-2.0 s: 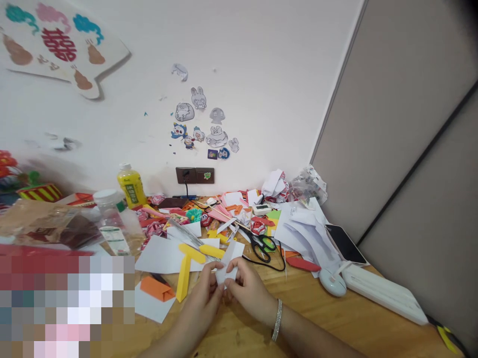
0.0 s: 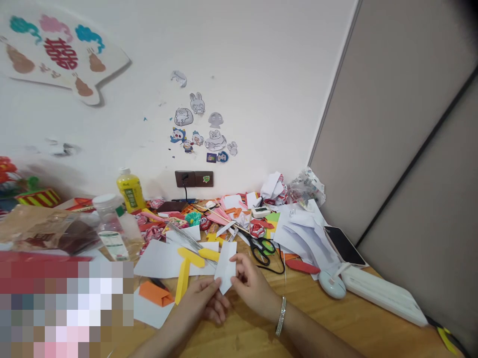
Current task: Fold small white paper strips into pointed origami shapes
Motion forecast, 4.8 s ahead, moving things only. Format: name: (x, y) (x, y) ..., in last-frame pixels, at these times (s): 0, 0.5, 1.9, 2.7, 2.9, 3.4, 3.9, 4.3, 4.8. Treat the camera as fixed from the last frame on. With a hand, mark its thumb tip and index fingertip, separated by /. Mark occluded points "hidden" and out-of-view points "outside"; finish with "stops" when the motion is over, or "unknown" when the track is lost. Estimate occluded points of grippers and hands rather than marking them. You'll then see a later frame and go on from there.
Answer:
small white folded paper: (226, 266) (219, 286) (226, 305) (225, 315) (223, 319) (224, 318) (226, 321) (224, 322) (233, 306)
left hand: (228, 276)/(225, 291) (220, 270)/(220, 270) (225, 276)/(225, 287) (225, 278)/(226, 288) (226, 279)/(226, 290) (225, 278)/(224, 294) (226, 282)/(223, 294) (223, 280)/(222, 291) (224, 283)/(223, 295)
right hand: (234, 280)/(229, 263) (231, 291)/(223, 264) (227, 279)/(226, 283) (224, 285)/(228, 286) (223, 289)/(228, 288) (224, 291)/(230, 288) (225, 292)/(229, 291) (226, 287)/(227, 294) (230, 281)/(230, 287)

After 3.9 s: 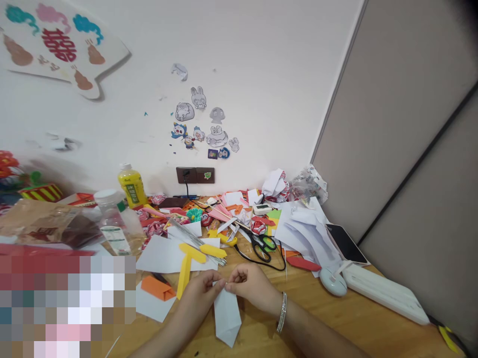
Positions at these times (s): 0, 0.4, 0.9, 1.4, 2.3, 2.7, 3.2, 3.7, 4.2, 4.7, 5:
small white folded paper: (227, 316) (225, 317) (234, 302) (231, 272) (226, 259) (225, 260) (223, 263) stops
right hand: (226, 288)/(230, 286) (227, 283)/(228, 289) (231, 277)/(231, 283) (234, 278)/(228, 277) (228, 277)/(228, 279) (227, 279)/(226, 282) (229, 277)/(228, 280) (229, 277)/(227, 278) (229, 279)/(227, 277) (231, 278)/(225, 270) (231, 279)/(225, 269)

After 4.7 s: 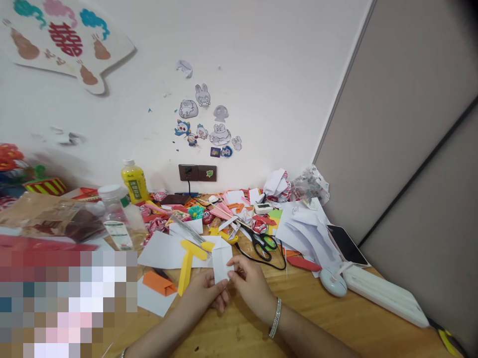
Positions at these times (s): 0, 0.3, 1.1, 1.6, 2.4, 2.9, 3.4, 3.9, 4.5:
left hand: (234, 278)/(227, 284) (233, 279)/(226, 285) (232, 276)/(227, 280) (231, 273)/(227, 281) (230, 273)/(227, 285) (228, 272)/(224, 286) (229, 275)/(227, 295) (225, 267)/(226, 276) (221, 262)/(223, 259)
right hand: (231, 275)/(226, 267) (231, 276)/(226, 267) (232, 275)/(228, 264) (228, 277)/(227, 262) (225, 280)/(226, 261) (224, 285)/(225, 253) (226, 276)/(224, 255) (234, 278)/(228, 257) (238, 260)/(233, 257)

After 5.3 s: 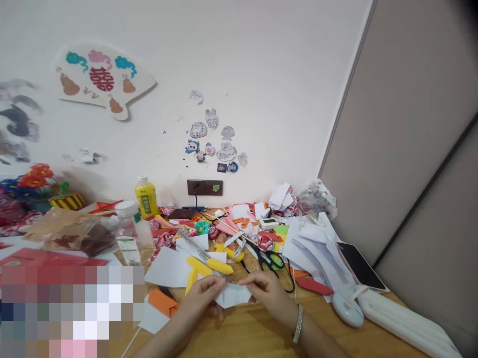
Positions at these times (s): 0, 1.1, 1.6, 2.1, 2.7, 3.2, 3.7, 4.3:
left hand: (227, 279)/(227, 290) (237, 292)/(236, 295) (235, 290)/(232, 299) (236, 294)/(231, 305) (235, 292)/(233, 304) (235, 292)/(231, 307) (235, 292)/(232, 309) (230, 295)/(240, 285)
right hand: (245, 284)/(238, 285) (234, 296)/(230, 299) (237, 293)/(234, 300) (237, 295)/(236, 306) (239, 294)/(238, 301) (238, 296)/(238, 302) (244, 289)/(245, 299) (249, 289)/(242, 281)

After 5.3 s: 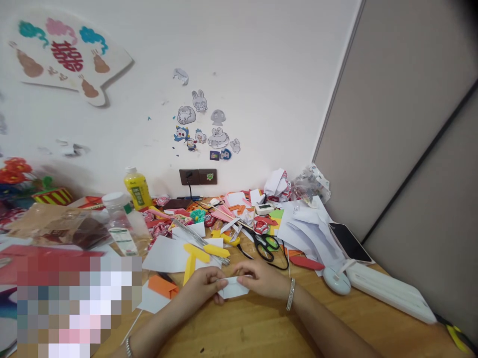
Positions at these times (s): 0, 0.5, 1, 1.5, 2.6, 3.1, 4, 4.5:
small white folded paper: (232, 288) (232, 293) (235, 291) (233, 295) (231, 266) (232, 272) stops
left hand: (232, 280)/(225, 287) (235, 284)/(228, 293) (233, 286)/(228, 293) (235, 290)/(232, 299) (221, 260)/(223, 263) (226, 267)/(226, 266) (223, 267)/(227, 275) (229, 272)/(230, 271)
right hand: (239, 280)/(232, 278) (234, 285)/(235, 291) (242, 278)/(237, 284) (240, 274)/(234, 273) (243, 271)/(237, 269) (238, 271)/(235, 269) (242, 270)/(235, 271) (235, 274)/(230, 278)

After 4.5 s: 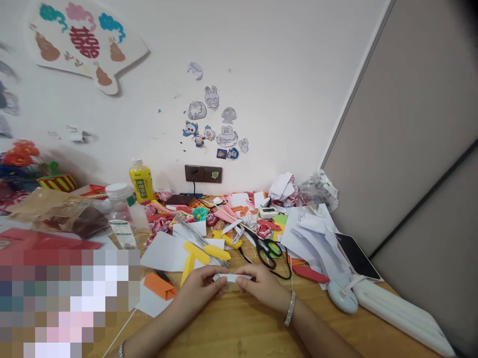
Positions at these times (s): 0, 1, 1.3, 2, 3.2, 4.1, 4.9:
small white folded paper: (232, 278) (231, 287) (233, 286) (231, 284) (234, 290) (232, 277) (232, 274)
left hand: (230, 276)/(231, 274) (234, 279)/(228, 295) (234, 281)/(227, 293) (232, 276)/(227, 283) (234, 281)/(227, 292) (230, 276)/(227, 276) (224, 267)/(221, 267)
right hand: (236, 278)/(230, 281) (233, 284)/(232, 295) (235, 283)/(234, 295) (236, 283)/(230, 283) (236, 285)/(235, 296) (237, 279)/(231, 276) (234, 280)/(238, 282)

